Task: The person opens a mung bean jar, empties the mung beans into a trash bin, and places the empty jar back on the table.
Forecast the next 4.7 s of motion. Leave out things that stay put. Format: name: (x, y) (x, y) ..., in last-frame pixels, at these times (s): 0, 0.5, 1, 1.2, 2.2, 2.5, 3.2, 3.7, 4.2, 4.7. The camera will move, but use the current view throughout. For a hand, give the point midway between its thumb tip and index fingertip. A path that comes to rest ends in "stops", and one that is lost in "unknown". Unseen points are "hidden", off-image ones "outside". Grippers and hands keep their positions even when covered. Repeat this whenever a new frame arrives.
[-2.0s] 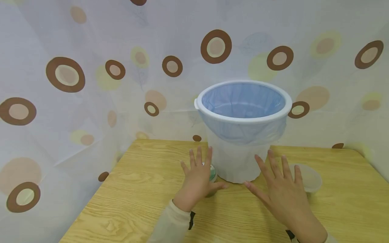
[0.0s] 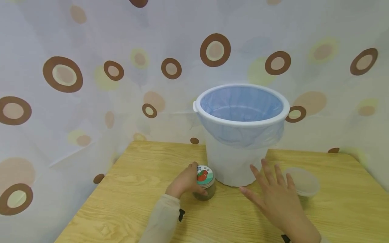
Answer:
clear plastic mung bean jar: (205, 188) (206, 191) (209, 194) (212, 197) (237, 207) (240, 207) (243, 201) (243, 199) stops
jar lid with tomato label: (204, 175) (206, 178) (210, 181) (213, 182) (242, 194) (245, 193) (249, 188) stops
left hand: (207, 176) (210, 179) (214, 183) (216, 183) (242, 188) (245, 188) stops
right hand: (248, 175) (248, 177) (249, 177) (248, 179) (238, 187) (239, 186) (243, 182) stops

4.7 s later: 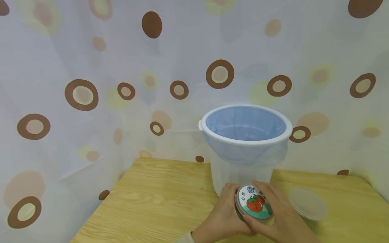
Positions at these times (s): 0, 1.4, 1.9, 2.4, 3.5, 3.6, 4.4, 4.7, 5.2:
jar lid with tomato label: (255, 202) (253, 199) (255, 201) (254, 201) (256, 202) (255, 201) (252, 198) (249, 196) (255, 198)
right hand: (249, 196) (250, 193) (250, 196) (253, 198) (253, 195) (253, 196) (257, 197) (259, 198) (249, 193)

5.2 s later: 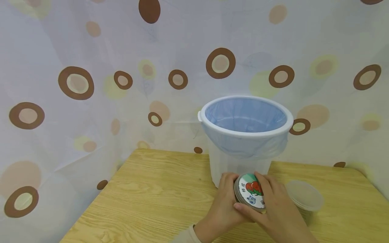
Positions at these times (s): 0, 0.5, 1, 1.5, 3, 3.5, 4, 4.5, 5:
clear plastic mung bean jar: (246, 204) (248, 204) (250, 208) (248, 203) (250, 208) (248, 204) (245, 197) (238, 188) (231, 183)
jar lid with tomato label: (253, 191) (254, 191) (258, 194) (254, 189) (258, 193) (261, 190) (270, 183) (278, 178) (267, 184)
left hand: (253, 192) (253, 192) (256, 197) (254, 190) (256, 196) (255, 193) (250, 188) (242, 180) (236, 175)
right hand: (247, 186) (249, 188) (252, 191) (254, 182) (252, 190) (255, 187) (268, 179) (275, 173) (264, 179)

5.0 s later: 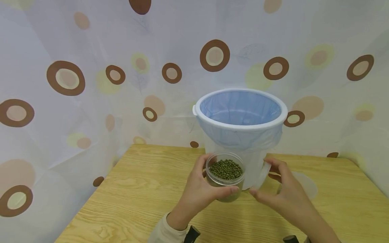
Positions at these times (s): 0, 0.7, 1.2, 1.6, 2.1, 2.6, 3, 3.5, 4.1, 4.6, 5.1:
clear plastic mung bean jar: (226, 177) (221, 174) (219, 172) (218, 172) (219, 173) (221, 174) (222, 174) (219, 174) (218, 173) stops
jar lid with tomato label: (261, 177) (238, 196) (227, 206) (223, 207) (223, 210) (221, 213) (222, 215) stops
left hand: (230, 169) (227, 165) (224, 164) (223, 163) (225, 163) (226, 165) (227, 165) (225, 165) (224, 164) stops
right hand: (259, 172) (234, 191) (227, 197) (223, 199) (221, 202) (225, 211) (226, 213) (225, 203) (245, 187) (281, 147) (300, 112)

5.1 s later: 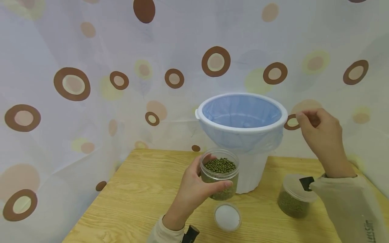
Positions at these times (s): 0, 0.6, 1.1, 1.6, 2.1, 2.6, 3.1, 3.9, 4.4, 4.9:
clear plastic mung bean jar: (219, 174) (217, 173) (211, 170) (200, 163) (195, 143) (198, 106) (208, 94) (212, 95) stops
left hand: (225, 165) (224, 164) (218, 163) (208, 155) (203, 137) (205, 106) (215, 94) (221, 96) (223, 98) (224, 99)
right hand: (300, 114) (279, 100) (278, 102) (283, 106) unknown

